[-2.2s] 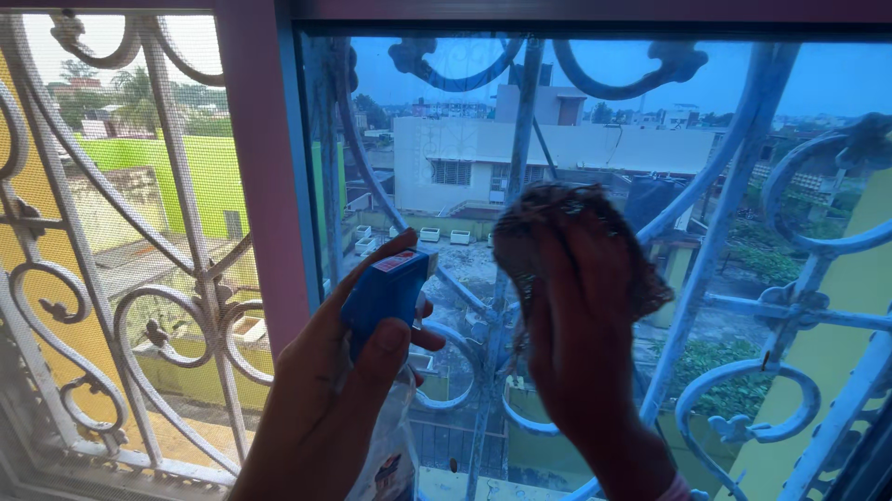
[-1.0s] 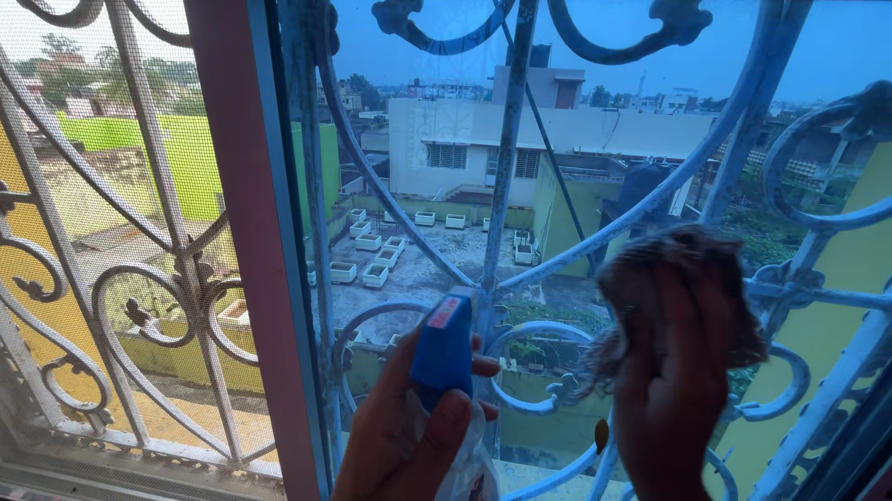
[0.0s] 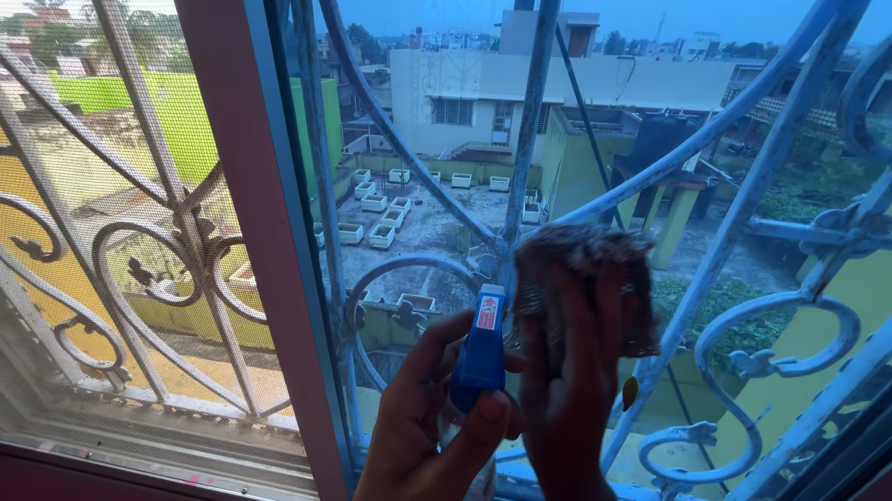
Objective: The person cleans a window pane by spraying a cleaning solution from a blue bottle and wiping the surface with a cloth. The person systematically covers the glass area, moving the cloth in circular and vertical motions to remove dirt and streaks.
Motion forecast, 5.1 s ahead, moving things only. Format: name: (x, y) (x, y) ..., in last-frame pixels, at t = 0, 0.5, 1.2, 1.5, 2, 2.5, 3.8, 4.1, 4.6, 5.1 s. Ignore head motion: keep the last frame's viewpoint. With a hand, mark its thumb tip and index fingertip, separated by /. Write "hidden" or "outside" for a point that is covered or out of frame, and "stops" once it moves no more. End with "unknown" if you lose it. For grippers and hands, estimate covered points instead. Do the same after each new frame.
clear spray bottle with blue nozzle: (478, 376) (474, 384) (564, 413) (565, 414) (463, 411) (481, 422) (508, 440) (476, 435) (515, 452) (551, 480)
gray-brown frayed cloth: (584, 292) (559, 339) (726, 389) (702, 394) (540, 391) (573, 407) (651, 410) (565, 409) (646, 421) (749, 449)
left hand: (495, 396)/(478, 318) (504, 409)/(487, 338) (596, 444)/(581, 368) (601, 445)/(586, 366) (505, 410)/(500, 355) (523, 423)/(515, 376) (548, 446)/(542, 405) (516, 439)/(512, 399) (557, 462)/(552, 421) (589, 491)/(581, 455)
right hand: (534, 323)/(563, 275) (511, 374)/(528, 332) (675, 400)/(752, 376) (647, 399)/(730, 375) (498, 432)/(530, 386) (553, 422)/(569, 401) (618, 413)/(668, 394) (533, 424)/(578, 400) (613, 423)/(663, 403) (717, 443)/(774, 445)

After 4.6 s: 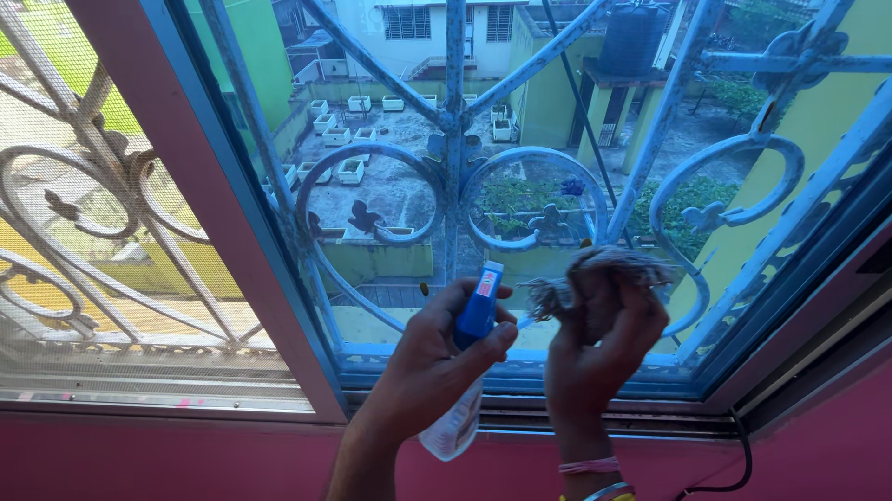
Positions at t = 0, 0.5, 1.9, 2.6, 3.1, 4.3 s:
clear spray bottle with blue nozzle: (471, 331) (510, 353) (408, 342) (455, 366) (417, 367) (489, 381)
gray-brown frayed cloth: (601, 289) (698, 304) (510, 301) (645, 322) (567, 310) (603, 348)
left hand: (510, 332)/(506, 299) (544, 355)/(538, 328) (455, 315)/(448, 346) (504, 352)/(496, 368) (465, 350)/(453, 366) (543, 368)/(519, 393)
right hand: (569, 297)/(616, 270) (670, 304)/(721, 296) (491, 321)/(519, 288) (607, 316)/(663, 309) (539, 319)/(577, 300) (587, 368)/(619, 338)

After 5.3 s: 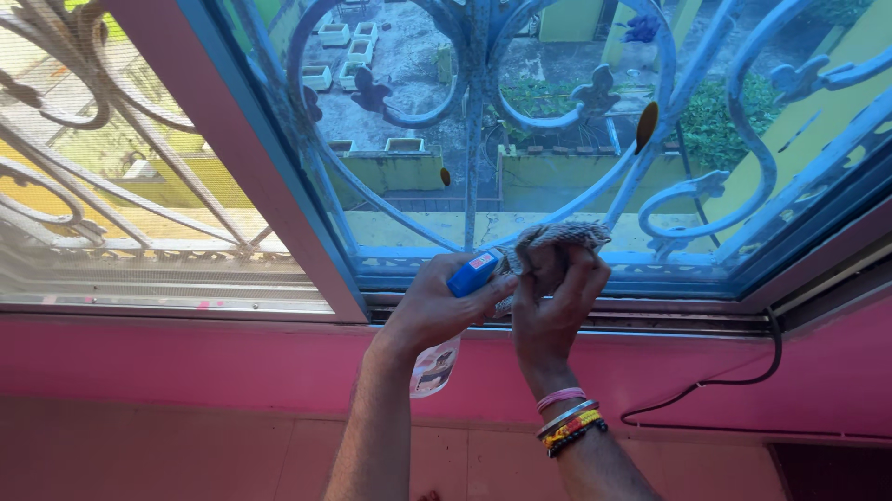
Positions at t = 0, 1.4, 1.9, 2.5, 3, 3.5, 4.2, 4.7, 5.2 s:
clear spray bottle with blue nozzle: (463, 287) (547, 298) (477, 284) (533, 293) (610, 308) (633, 296) (643, 288) (615, 273) (620, 245)
gray-brown frayed cloth: (556, 253) (678, 287) (559, 276) (627, 278) (708, 298) (801, 251) (773, 283) (759, 244) (728, 180)
left hand: (513, 281)/(495, 297) (599, 303)/(579, 311) (526, 281)/(508, 289) (582, 296)/(566, 304) (662, 313)/(633, 318) (691, 298)/(660, 312) (705, 278)/(678, 298) (671, 250)/(648, 261) (685, 223)/(655, 236)
right hand: (528, 270)/(567, 240) (659, 283)/(737, 274) (537, 281)/(575, 256) (602, 284)/(647, 259) (690, 291)/(763, 280) (761, 256)/(837, 234) (752, 283)/(838, 260) (735, 247)/(802, 226) (752, 214)/(752, 169)

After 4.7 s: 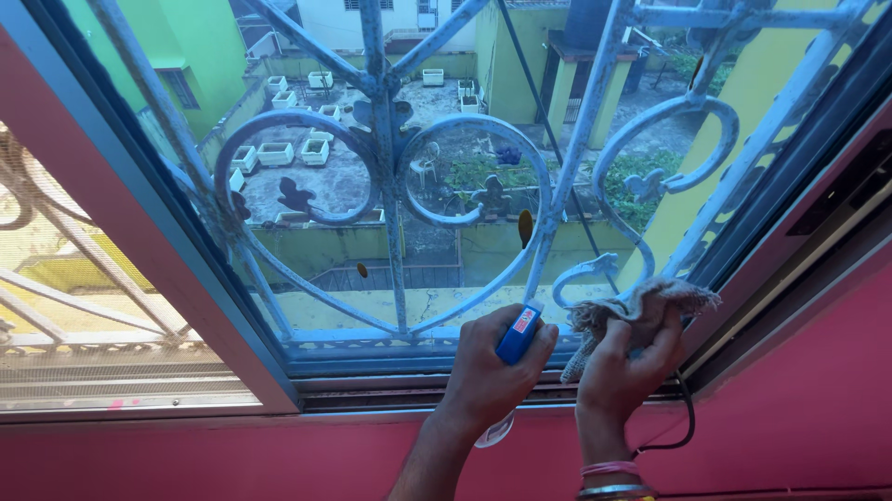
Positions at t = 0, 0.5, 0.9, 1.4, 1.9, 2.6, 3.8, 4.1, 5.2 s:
clear spray bottle with blue nozzle: (511, 351) (506, 327) (470, 321) (453, 323) (444, 325) (429, 328) (442, 331) (425, 333) (432, 331)
gray-brown frayed cloth: (640, 316) (596, 265) (578, 255) (643, 290) (653, 293) (501, 275) (672, 280) (588, 261) (693, 260)
left hand: (553, 328)/(539, 338) (555, 306)/(534, 318) (517, 291)/(504, 306) (499, 289)/(489, 310) (488, 291)/(478, 311) (472, 294)/(467, 307) (484, 302)/(482, 314) (467, 299)/(465, 313) (473, 300)/(468, 315)
right hand: (621, 319)/(670, 299) (615, 294)/(614, 256) (550, 283)/(592, 246) (621, 291)/(671, 276) (628, 288)/(673, 266) (490, 305)/(511, 262) (634, 283)/(690, 253) (560, 284)/(607, 245) (653, 274)/(714, 242)

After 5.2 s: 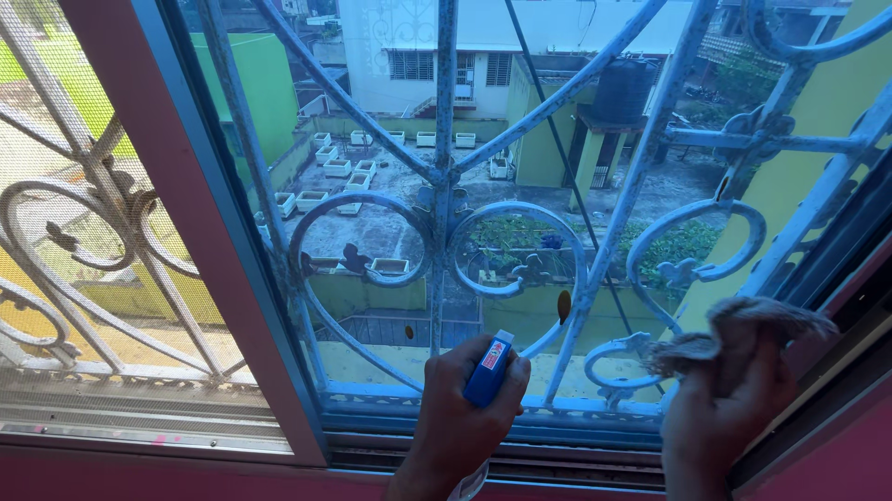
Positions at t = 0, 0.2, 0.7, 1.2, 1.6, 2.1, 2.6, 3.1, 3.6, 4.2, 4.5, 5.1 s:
clear spray bottle with blue nozzle: (484, 387) (493, 387) (470, 383) (475, 375) (497, 377) (520, 365) (508, 344) (534, 347) (560, 344) (531, 330) (519, 323) (520, 318)
gray-brown frayed cloth: (739, 338) (749, 347) (580, 317) (646, 298) (765, 298) (788, 296) (620, 255) (708, 242) (879, 237) (732, 205) (617, 210) (766, 164)
left hand: (525, 360)/(518, 374) (535, 361)/(525, 376) (516, 354)/(506, 370) (523, 347)/(511, 366) (550, 355)/(525, 369) (546, 382)/(524, 320) (545, 350)/(494, 299) (574, 362)/(534, 292) (594, 362)/(564, 293) (559, 339)/(534, 281) (547, 331)/(515, 272) (538, 335)/(511, 276)
right hand: (698, 348)/(761, 323) (705, 346)/(768, 325) (563, 351)/(590, 303) (636, 330)/(665, 285) (730, 307)/(787, 276) (746, 309)/(811, 283) (613, 296)/(638, 243) (693, 277)/(722, 226) (824, 258)/outside (684, 244)/(755, 185) (606, 254)/(630, 185) (739, 213)/(796, 135)

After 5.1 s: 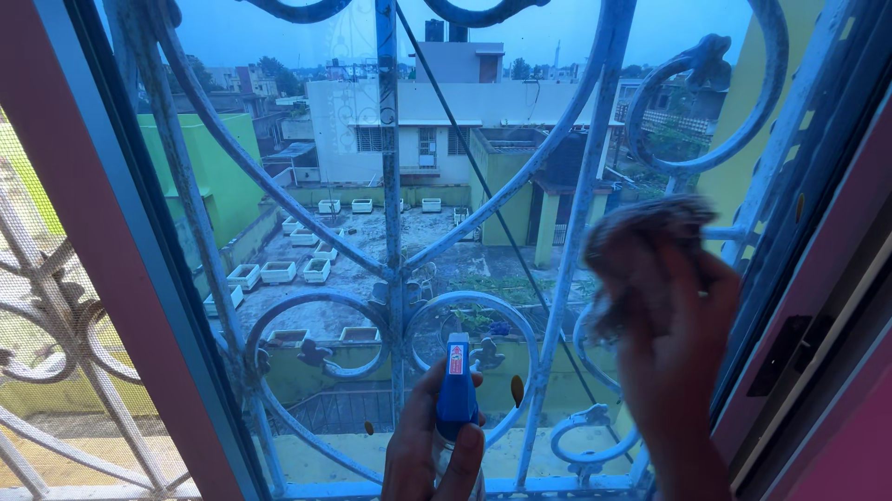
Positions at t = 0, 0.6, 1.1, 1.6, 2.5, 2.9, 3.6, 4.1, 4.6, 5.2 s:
clear spray bottle with blue nozzle: (457, 404) (466, 397) (451, 391) (445, 386) (461, 377) (466, 361) (445, 328) (462, 315) (468, 310) (439, 301)
gray-brown frayed cloth: (644, 260) (744, 262) (608, 262) (505, 287) (727, 240) (709, 239) (543, 235) (725, 199) (763, 206) (530, 208)
left hand: (471, 422)/(450, 361) (485, 414)/(455, 354) (467, 410)/(443, 351) (461, 403)/(434, 342) (476, 395)/(452, 330) (484, 380)/(458, 313) (464, 345)/(434, 283) (480, 336)/(454, 274) (485, 330)/(456, 268) (457, 323)/(429, 260)
right hand: (632, 299)/(659, 240) (702, 284)/(764, 243) (594, 289)/(616, 245) (511, 314)/(506, 280) (702, 260)/(741, 225) (680, 263)/(706, 218) (544, 282)/(537, 230) (691, 238)/(713, 184) (703, 232)/(754, 183) (510, 258)/(515, 206)

